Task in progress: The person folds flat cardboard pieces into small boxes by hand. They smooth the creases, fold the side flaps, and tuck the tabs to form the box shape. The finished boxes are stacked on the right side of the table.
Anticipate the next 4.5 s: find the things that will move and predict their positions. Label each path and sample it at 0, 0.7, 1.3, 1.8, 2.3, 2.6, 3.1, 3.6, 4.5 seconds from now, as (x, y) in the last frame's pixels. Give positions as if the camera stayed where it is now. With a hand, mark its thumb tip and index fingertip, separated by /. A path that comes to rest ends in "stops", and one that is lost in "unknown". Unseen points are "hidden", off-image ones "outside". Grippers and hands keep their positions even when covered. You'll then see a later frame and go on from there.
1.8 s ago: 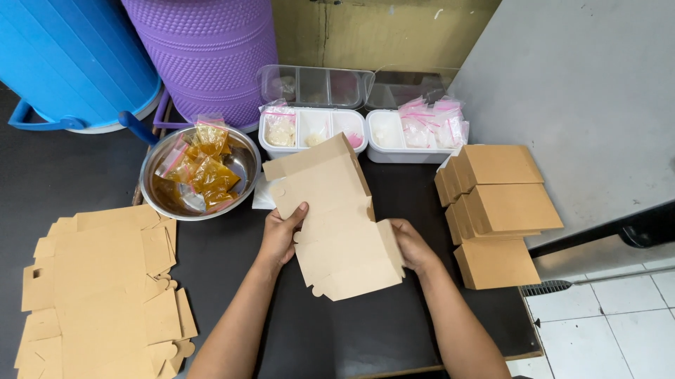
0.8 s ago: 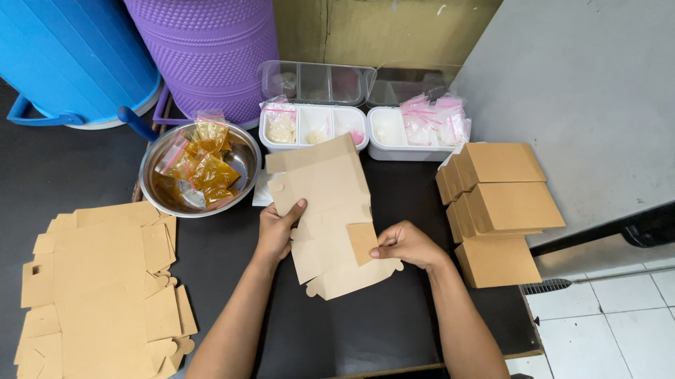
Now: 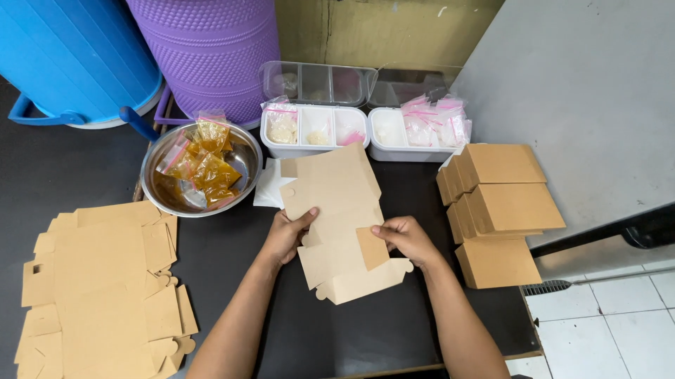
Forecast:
brown cardboard box blank: (340, 222) (325, 205) (321, 199) (313, 193) (314, 191) (320, 194) (318, 178) (383, 212) (354, 295)
left hand: (321, 204)/(321, 203) (301, 191)/(304, 192) (299, 186)/(299, 190) (289, 183)/(289, 188) (291, 183)/(291, 189) (296, 185)/(296, 190) (298, 201)/(292, 189) (324, 230)/(334, 204) (335, 226)/(341, 207)
right hand: (372, 229)/(372, 236) (395, 216)/(372, 219) (378, 242)/(380, 239) (378, 229)/(378, 233) (382, 227)/(378, 228) (386, 222)/(384, 225) (385, 216)/(383, 210) (421, 201)/(419, 190) (378, 234)/(381, 218)

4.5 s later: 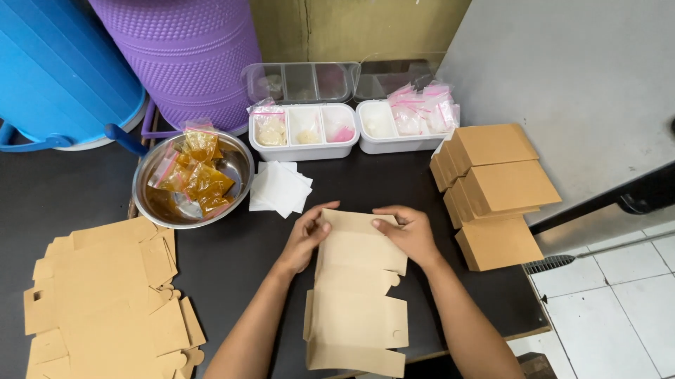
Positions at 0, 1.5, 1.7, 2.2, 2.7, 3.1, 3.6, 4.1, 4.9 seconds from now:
brown cardboard box blank: (356, 290) (349, 297) (348, 297) (360, 304) (358, 304) (359, 302) (360, 299) (365, 296) (357, 280)
left hand: (331, 223)/(336, 203) (330, 219)/(334, 217) (335, 218)/(337, 218) (340, 234)/(344, 232) (331, 233)/(335, 230) (333, 228)/(339, 227) (327, 227)/(333, 227) (326, 226)/(331, 225) (316, 202)/(328, 210)
right hand: (375, 226)/(377, 210) (387, 237)/(376, 229) (380, 245)/(380, 234) (377, 244)/(387, 241) (373, 248)/(384, 241) (376, 243)/(385, 238) (374, 230)/(383, 231) (386, 204)/(377, 210) (367, 224)/(371, 228)

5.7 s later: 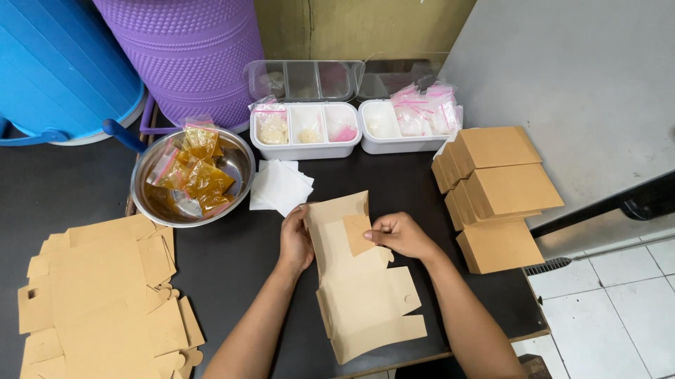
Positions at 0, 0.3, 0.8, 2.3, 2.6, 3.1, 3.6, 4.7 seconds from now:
brown cardboard box blank: (359, 278) (356, 274) (349, 239) (332, 220) (332, 223) (334, 205) (330, 206) (310, 194)
left hand: (306, 208)/(312, 210) (302, 207)/(312, 205) (335, 221)/(323, 193) (307, 208)/(298, 191) (313, 210)/(303, 196) (328, 213)/(319, 199) (325, 211)/(316, 202) (309, 201)/(299, 195)
right hand: (367, 237)/(373, 241) (368, 238)/(372, 236) (381, 209)/(374, 206) (385, 208)/(371, 208) (368, 230)/(368, 234) (371, 216)/(370, 225) (369, 233)/(372, 237) (368, 240)/(371, 247)

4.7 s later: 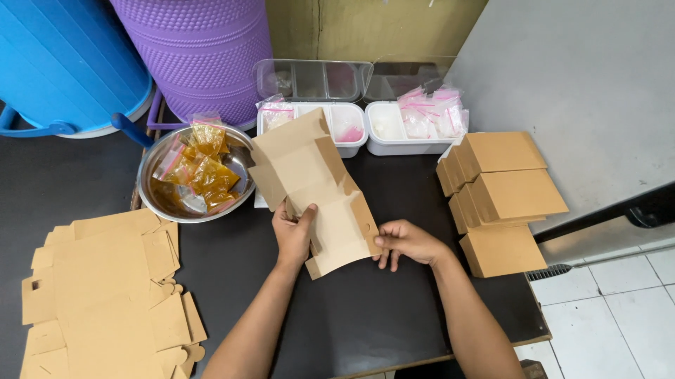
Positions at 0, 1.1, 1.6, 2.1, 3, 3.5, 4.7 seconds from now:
brown cardboard box blank: (315, 194) (310, 192) (310, 189) (349, 257) (351, 260) (354, 263) (350, 259)
left hand: (314, 201)/(305, 195) (309, 198)/(296, 194) (318, 205)/(293, 188) (341, 237)/(349, 222) (345, 218)/(336, 186) (347, 228)/(356, 214) (330, 217)/(330, 207)
right hand: (372, 241)/(375, 249) (370, 263)/(366, 235) (378, 227)/(371, 211) (423, 213)/(402, 177) (394, 197)/(385, 198) (397, 204)/(404, 184) (416, 212)/(407, 190)

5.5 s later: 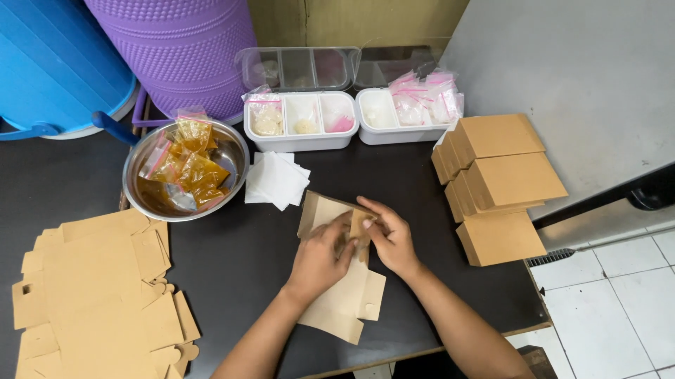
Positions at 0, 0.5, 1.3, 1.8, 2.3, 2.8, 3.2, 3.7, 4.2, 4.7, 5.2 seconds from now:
brown cardboard box blank: (343, 268) (329, 241) (312, 237) (312, 234) (312, 252) (321, 254) (322, 253) (315, 259) (316, 259) (303, 239) (305, 224)
left hand: (356, 240)/(352, 221) (352, 247)/(348, 222) (316, 221)/(315, 217) (316, 224)/(315, 230) (312, 224)/(310, 207) (325, 228)/(321, 211) (325, 228)/(321, 207) (324, 229)/(324, 212) (338, 240)/(331, 208) (298, 211)/(288, 188) (322, 223)/(319, 209)
right hand: (365, 220)/(362, 198) (346, 225)/(348, 211) (316, 227)/(325, 213) (317, 225)/(328, 216) (321, 212)/(331, 209) (332, 212)/(337, 216) (329, 213)/(338, 214) (331, 217)/(333, 209) (331, 212)/(342, 208) (326, 251)/(317, 233) (341, 217)/(345, 209)

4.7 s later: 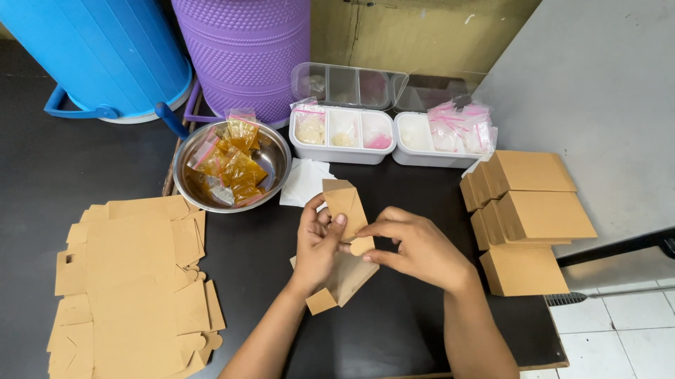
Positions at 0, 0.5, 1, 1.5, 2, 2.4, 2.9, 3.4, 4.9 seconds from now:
brown cardboard box blank: (343, 244) (344, 230) (344, 230) (346, 220) (351, 226) (341, 215) (348, 210) (329, 232) (331, 241)
left hand: (339, 217)/(330, 194) (360, 231)/(358, 218) (365, 233)/(360, 221) (366, 233)/(362, 219) (370, 245)/(363, 244) (365, 245)/(364, 254) (370, 248)/(369, 245) (350, 236)/(354, 240) (371, 235)/(370, 236)
right hand: (367, 258)/(360, 239) (380, 228)/(386, 220) (380, 224)/(377, 218) (378, 227)/(379, 220) (380, 232)/(396, 245) (389, 228)/(386, 208) (370, 242)/(381, 182) (373, 263)/(356, 222) (381, 239)/(390, 232)

